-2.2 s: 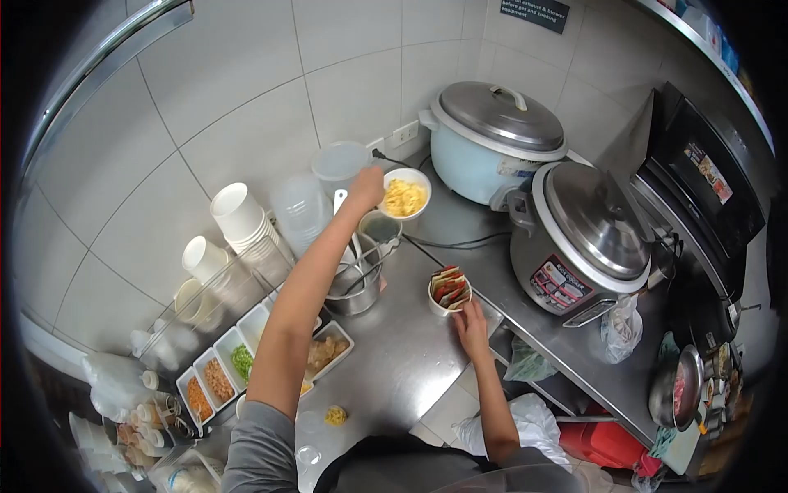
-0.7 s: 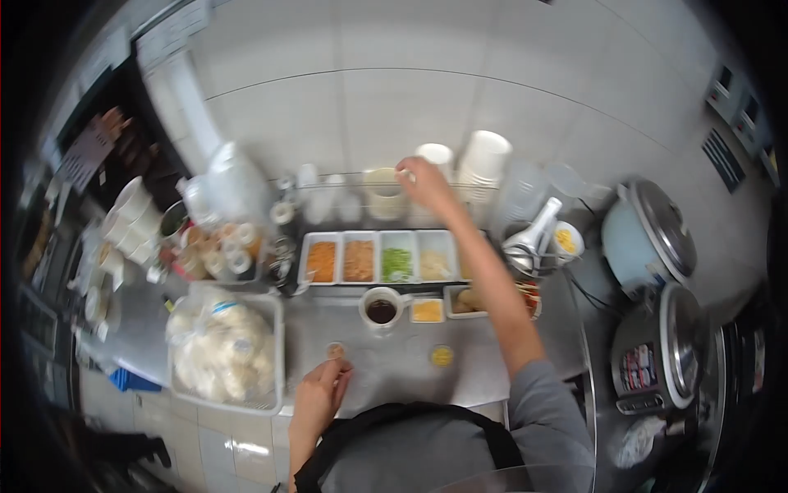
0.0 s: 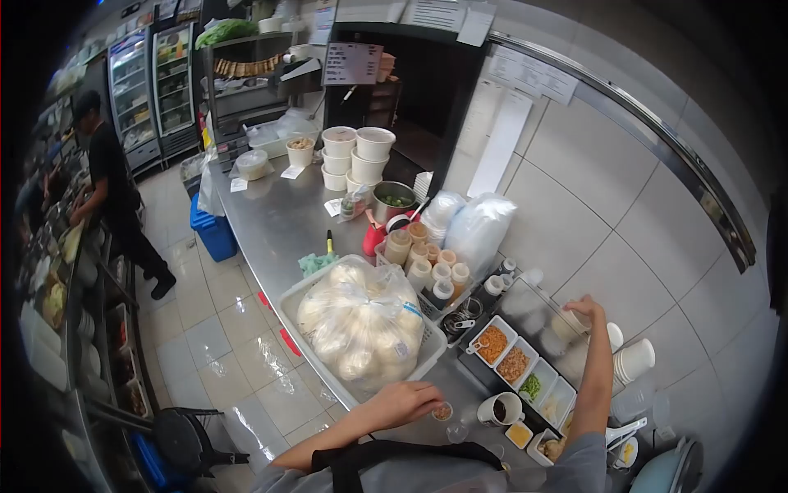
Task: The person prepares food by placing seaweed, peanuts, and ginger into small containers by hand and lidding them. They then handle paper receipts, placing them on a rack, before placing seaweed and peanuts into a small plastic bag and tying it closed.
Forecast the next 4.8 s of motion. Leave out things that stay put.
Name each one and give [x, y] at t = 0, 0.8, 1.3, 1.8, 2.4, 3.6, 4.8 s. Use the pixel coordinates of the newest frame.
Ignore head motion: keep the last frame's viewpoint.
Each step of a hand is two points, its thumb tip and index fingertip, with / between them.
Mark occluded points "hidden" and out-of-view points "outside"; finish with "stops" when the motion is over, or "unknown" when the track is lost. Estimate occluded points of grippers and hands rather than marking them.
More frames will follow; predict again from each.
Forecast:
cream paper cup of seaweed: [568, 325] [476, 392] [436, 378] [461, 378] [466, 381] stops
clear round cup lid: [575, 318] [491, 385] [463, 376] hidden hidden hidden hidden
translucent plastic tub of peanuts: hidden [558, 341] [558, 341] [558, 341] [558, 341] [553, 336] [444, 430]
white round tub lid: hidden [560, 337] [560, 337] [560, 337] [560, 337] [556, 332] [478, 437]
left hand: [438, 407]/[438, 400] [463, 415]/[471, 368] [443, 411]/[431, 377] [464, 405]/[448, 364] [449, 405]/[448, 375] [434, 414]/[438, 405] [417, 421]/[429, 405]
right hand: [566, 309]/[583, 300] [487, 403]/[488, 366] [449, 390]/[475, 370] [469, 383]/[476, 376] [492, 385]/[493, 378] [573, 351]/[552, 324] [443, 446]/[483, 414]

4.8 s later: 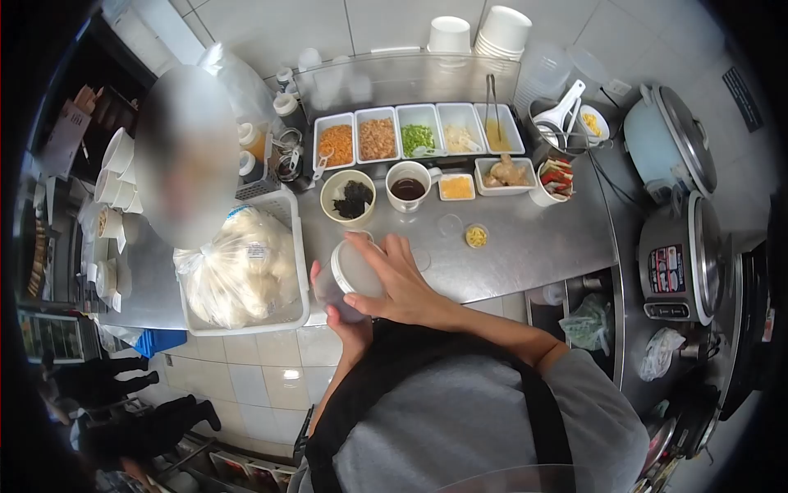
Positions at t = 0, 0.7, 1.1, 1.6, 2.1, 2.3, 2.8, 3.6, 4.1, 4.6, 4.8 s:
white round tub lid: [359, 270] [455, 267] stops
white paper receipt: hidden hidden hidden [36, 218] [36, 218] [36, 218] [37, 215] [38, 244] [68, 239] [92, 85] outside
white paper receipt: hidden hidden hidden hidden [83, 268] [83, 268] [83, 268] [62, 258] [71, 227] [94, 217] [96, 229]
left hand: [317, 301]/[324, 266] [315, 296]/[350, 286] [335, 296]/[351, 293] [174, 365]/[181, 370] [128, 352]/[129, 348] [116, 348]/[119, 344] [82, 310]/[81, 307] [59, 256]/[60, 255] [68, 229]/[70, 227] [95, 222]/[91, 208] [96, 236]/[92, 218]
right hand: [351, 305]/[353, 234] [450, 293]/[463, 258] [364, 308]/[354, 293] [203, 270]/[200, 262] [56, 271]/[50, 272] [47, 272]/[45, 272] [41, 217]/[41, 213] [40, 245]/[39, 243] [70, 235]/[67, 234] [103, 88]/[91, 87] outside

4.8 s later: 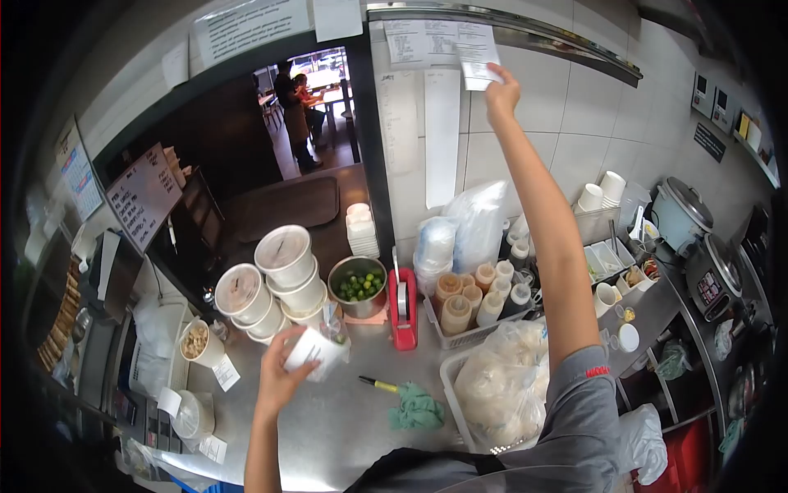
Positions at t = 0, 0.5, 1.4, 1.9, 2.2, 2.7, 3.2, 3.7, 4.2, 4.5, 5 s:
white paper receipt: [479, 67] [507, 48] hidden hidden hidden hidden hidden hidden hidden hidden hidden
white paper receipt: [313, 354] [298, 402] [235, 456] [185, 474] [180, 454] [203, 457] [130, 422] [215, 422] [191, 424] [251, 435] [249, 429]
white paper receipt: [169, 401] [169, 401] [169, 401] [164, 405] [165, 450] [198, 455] [129, 421] hidden hidden hidden hidden
white paper receipt: hidden hidden [83, 259] [83, 259] [83, 259] [107, 303] [113, 383] [192, 416] [170, 421] [219, 431] [209, 423]
white paper receipt: hidden hidden hidden hidden [81, 269] [81, 269] [81, 269] [81, 269] [70, 311] [155, 293] [214, 244]
left hand: [316, 364]/[307, 334] [294, 408]/[279, 378] [239, 466]/[229, 452] [189, 482]/[179, 472] [174, 456]/[172, 450] [197, 461]/[200, 457] [126, 428]/[132, 425] [206, 426]/[209, 423] [184, 428]/[186, 424] [242, 434]/[244, 434] [240, 432]/[241, 432]
right hand: [489, 86]/[487, 68] [508, 55]/[509, 39] [200, 416]/[199, 414] [170, 403]/[166, 402] [157, 444]/[156, 443] [111, 339]/[100, 330] [93, 379]/[86, 376] [90, 318]/[86, 313] [80, 304]/[78, 299] [161, 285]/[162, 287] [222, 247]/[222, 232]

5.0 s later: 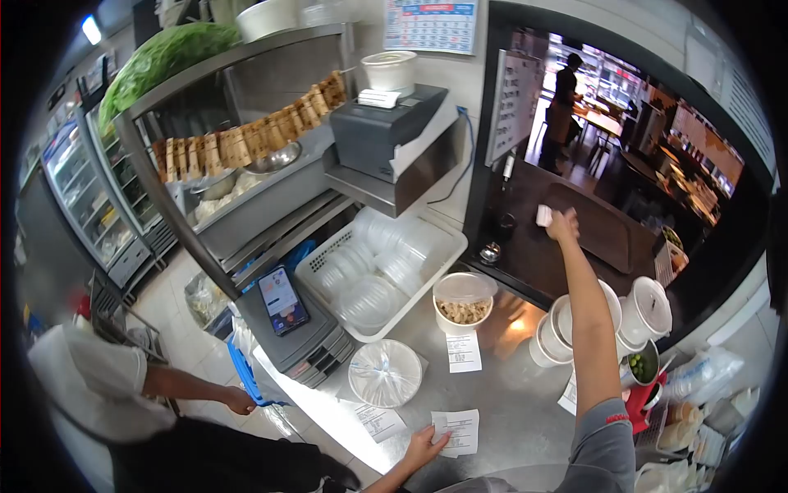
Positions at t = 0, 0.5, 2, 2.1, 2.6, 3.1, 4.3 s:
white paper receipt: [456, 433] [455, 434] [432, 401] [452, 416] [457, 435] stops
white paper receipt: [379, 97] [379, 97] [443, 381] [457, 408] [457, 435] [458, 435] hidden
left hand: [449, 433]/[443, 431] [450, 434]/[445, 431] [421, 401]/[418, 392] [441, 416]/[440, 411] [449, 437]/[441, 434] [448, 437]/[444, 431] [445, 433]/[441, 423]
right hand: [548, 225]/[554, 209] [420, 138]/[390, 118] [428, 348]/[400, 335] [402, 256]/[392, 237] [388, 141]/[388, 131] [390, 137]/[391, 133] [543, 348]/[529, 340]

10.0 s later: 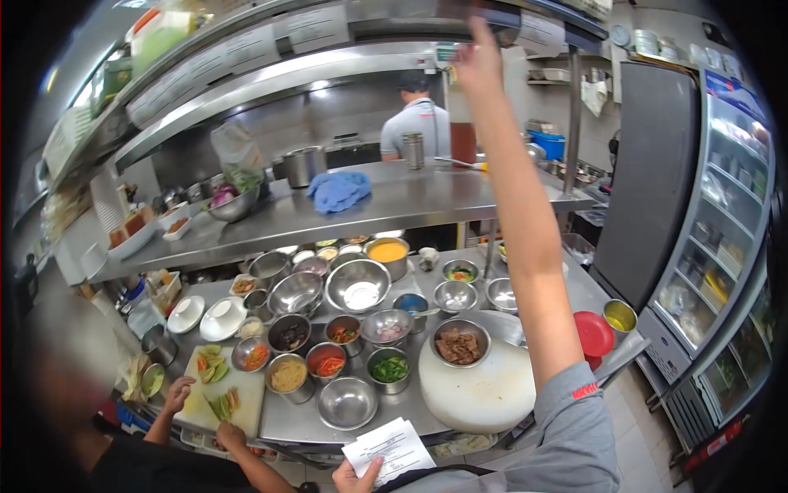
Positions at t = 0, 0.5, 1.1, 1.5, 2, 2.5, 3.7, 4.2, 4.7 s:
white paper receipt: [389, 452] [362, 456] [361, 454] [354, 454] [367, 448] [347, 455] [343, 457] stops
white printed order ticket: [318, 27] [453, 35] [527, 30] [527, 30] hidden hidden hidden hidden hidden
white printed order ticket: [252, 49] [252, 49] [252, 49] [262, 49] [515, 22] [520, 24] [483, 23] stops
white printed order ticket: hidden hidden [214, 65] [214, 65] [214, 65] [214, 65] [312, 27] stops
white printed order ticket: hidden hidden hidden hidden hidden [184, 83] [184, 83] [184, 83] [226, 67]
left hand: [377, 460]/[370, 450] [349, 465]/[344, 456] [349, 461]/[344, 449] [344, 460]/[338, 448] [353, 455]/[349, 443] [337, 458]/[330, 446] [334, 464]/[328, 455] stops
right hand: [476, 23]/[475, 33] [461, 50]/[459, 60] [441, 20]/[435, 37] [281, 51]/[284, 63] [529, 34]/[532, 47] [522, 25]/[536, 26] [321, 42]/[314, 39] [226, 72]/[225, 63] [234, 75]/[231, 70]

